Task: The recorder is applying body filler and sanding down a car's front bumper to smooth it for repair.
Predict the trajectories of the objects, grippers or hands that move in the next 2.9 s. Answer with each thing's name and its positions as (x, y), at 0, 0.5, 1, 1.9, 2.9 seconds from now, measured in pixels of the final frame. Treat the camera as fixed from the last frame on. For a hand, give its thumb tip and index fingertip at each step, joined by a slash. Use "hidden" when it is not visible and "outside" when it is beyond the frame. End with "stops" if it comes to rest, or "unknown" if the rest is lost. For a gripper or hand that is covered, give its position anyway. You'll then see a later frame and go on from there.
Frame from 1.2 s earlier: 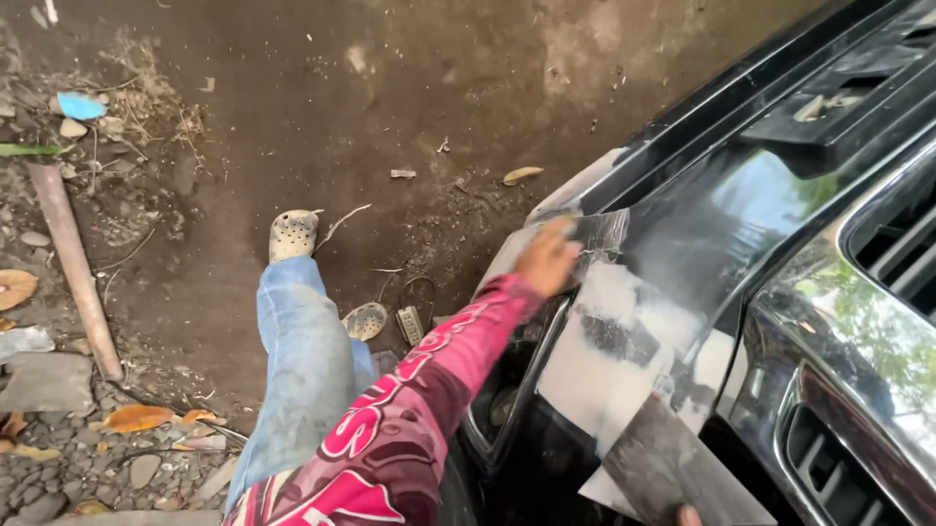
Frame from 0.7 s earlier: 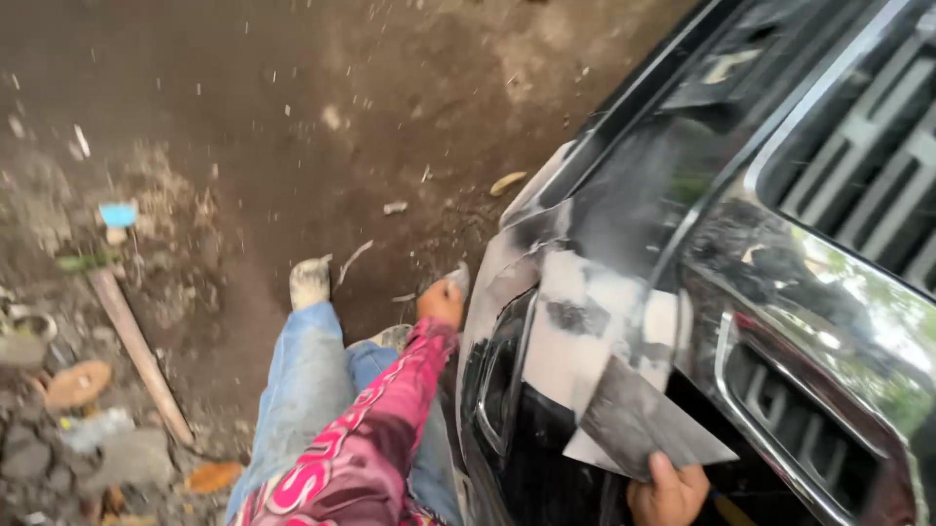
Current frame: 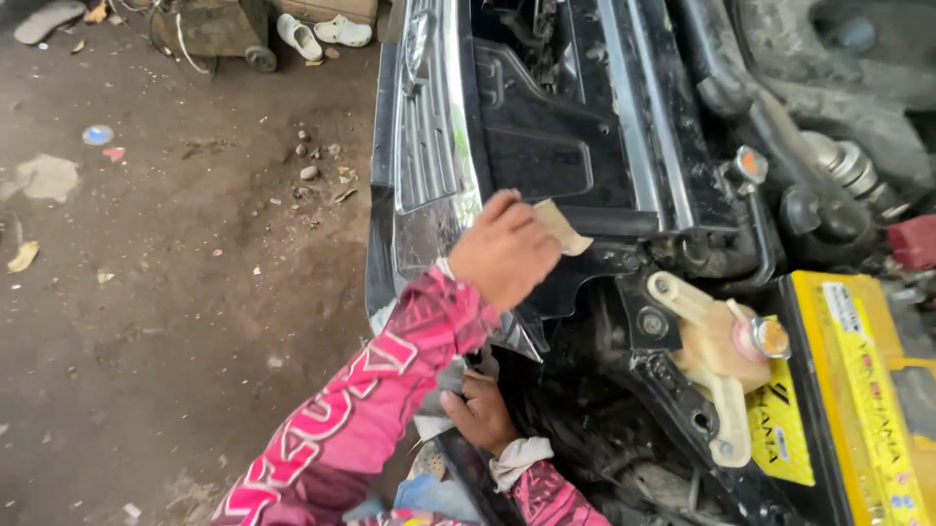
small tan sandpaper piece: (560, 228) (529, 247) stops
folded gray sandpaper sheets: (443, 402) (483, 454) (440, 450) outside outside
left hand: (545, 260)/(548, 256) (368, 209)/(336, 178) (372, 366)/(409, 370) outside outside/(140, 525)
right hand: (446, 394)/(433, 385) (504, 478)/(503, 447) (429, 479)/(452, 471) outside outside

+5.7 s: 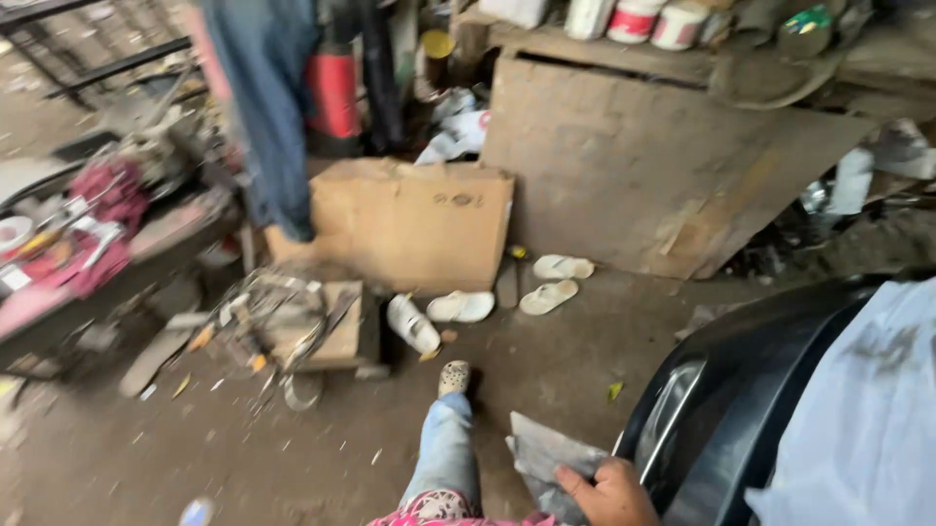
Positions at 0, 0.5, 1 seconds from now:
folded gray sandpaper sheets: (553, 460) (652, 282) (835, 145)
right hand: (563, 469)/(562, 457) (655, 290)/(655, 300) (852, 141)/(844, 154)

